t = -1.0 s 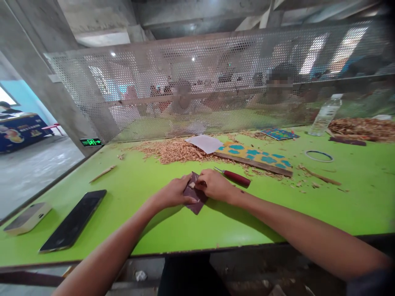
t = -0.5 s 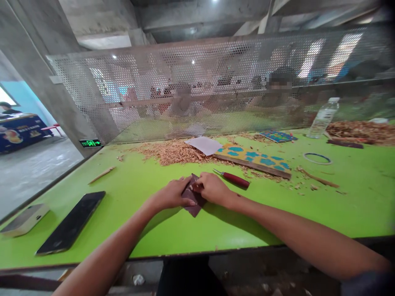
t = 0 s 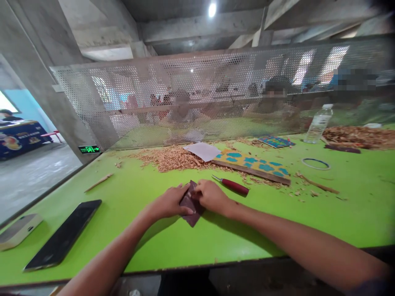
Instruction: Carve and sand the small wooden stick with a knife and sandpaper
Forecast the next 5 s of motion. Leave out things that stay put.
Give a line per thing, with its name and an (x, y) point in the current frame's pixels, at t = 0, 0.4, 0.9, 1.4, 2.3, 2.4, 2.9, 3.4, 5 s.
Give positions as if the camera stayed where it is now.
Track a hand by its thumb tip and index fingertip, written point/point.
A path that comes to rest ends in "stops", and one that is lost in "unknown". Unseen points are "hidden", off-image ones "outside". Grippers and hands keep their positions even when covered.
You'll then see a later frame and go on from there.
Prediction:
carved wooden stick: (193, 193) (189, 201) (188, 202) (187, 204) (192, 190) (187, 202) (186, 201) (186, 201) (210, 201)

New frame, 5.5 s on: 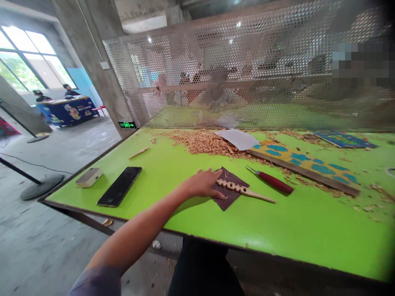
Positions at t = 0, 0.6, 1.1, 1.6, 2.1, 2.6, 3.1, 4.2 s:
carved wooden stick: (243, 191) (221, 183) stops
dark purple sandpaper square: (228, 191) (223, 192) (221, 190) (217, 186) (221, 190) stops
left hand: (226, 199)/(224, 171) (223, 199)/(223, 176) (217, 194)/(217, 170) (133, 179)/(126, 169) (221, 193)/(224, 172) (225, 197)/(222, 171) stops

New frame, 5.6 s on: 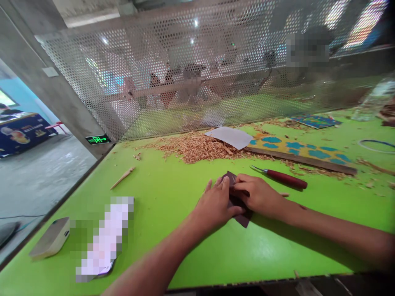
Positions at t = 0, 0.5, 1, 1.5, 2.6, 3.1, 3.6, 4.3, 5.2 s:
left hand: (244, 211)/(231, 180) (244, 211)/(231, 180) (244, 210)/(231, 179) (242, 210)/(231, 179) (244, 210)/(239, 179) (245, 211)/(240, 180) (244, 210)/(239, 180) stops

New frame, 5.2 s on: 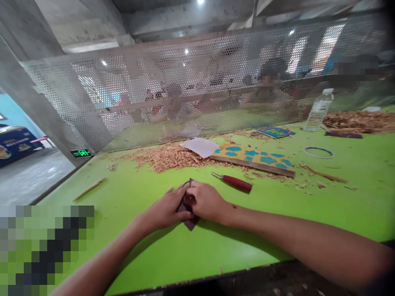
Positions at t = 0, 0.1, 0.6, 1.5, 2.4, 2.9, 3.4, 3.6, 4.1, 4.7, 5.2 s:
dark purple sandpaper square: (188, 208) (189, 208) (186, 209) (187, 207) (186, 207) (185, 208) (187, 208) (188, 208) (190, 211) (190, 214) (189, 216)

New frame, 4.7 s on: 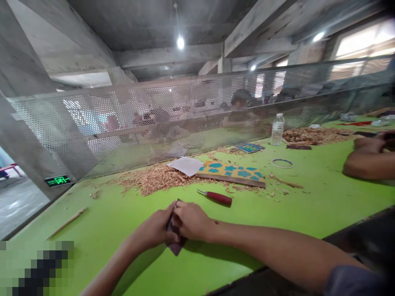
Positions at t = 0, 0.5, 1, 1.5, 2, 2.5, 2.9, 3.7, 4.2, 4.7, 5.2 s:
carved wooden stick: (175, 224) (175, 226) (175, 224) (175, 224) (175, 220) (176, 217) (179, 215) (185, 210) (179, 212) (177, 214) (174, 215)
left hand: (175, 238)/(180, 205) (177, 238)/(180, 209) (178, 240)/(181, 207) (178, 240)/(181, 209) (178, 240)/(180, 211) (176, 240)/(180, 209) (176, 240)/(181, 207) (170, 195)/(169, 189) (166, 194)/(166, 184) (166, 194)/(167, 185) (174, 204)/(172, 191)
right hand: (177, 220)/(178, 219) (178, 222)/(177, 221) (179, 219)/(179, 221) (179, 218)/(178, 219) (178, 215)/(177, 217) (178, 220)/(176, 221) (178, 217)/(177, 219) (177, 206)/(182, 212) (175, 208)/(177, 213) (175, 210)/(175, 215) (172, 218)/(182, 221)

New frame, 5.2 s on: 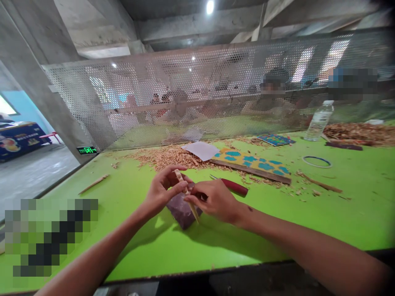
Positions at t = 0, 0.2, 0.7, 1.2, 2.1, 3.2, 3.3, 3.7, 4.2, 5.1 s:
carved wooden stick: (187, 194) (185, 198) (169, 196) (172, 201) (173, 203) (177, 190) (178, 189) (179, 188) (174, 216) (174, 218)
red-handled carving knife: (232, 186) (210, 176) (206, 168) (194, 189) (193, 192) (188, 184) (188, 183) (196, 193) (185, 183) (184, 182)
left hand: (188, 183)/(187, 170) (184, 175)/(184, 164) (177, 169)/(178, 157) (198, 185)/(185, 189) (200, 184)/(186, 192) (199, 186)/(186, 195) (199, 186)/(186, 195) (199, 186)/(185, 195) (198, 181)/(187, 201) (199, 181)/(188, 200)
right hand: (185, 196)/(193, 201) (206, 181)/(213, 183) (205, 168)/(206, 174) (190, 190)/(194, 193) (190, 189)/(193, 192) (190, 191)/(192, 193) (190, 190)/(194, 195) (192, 187)/(195, 191) (198, 182)/(197, 186) (199, 182)/(199, 185)

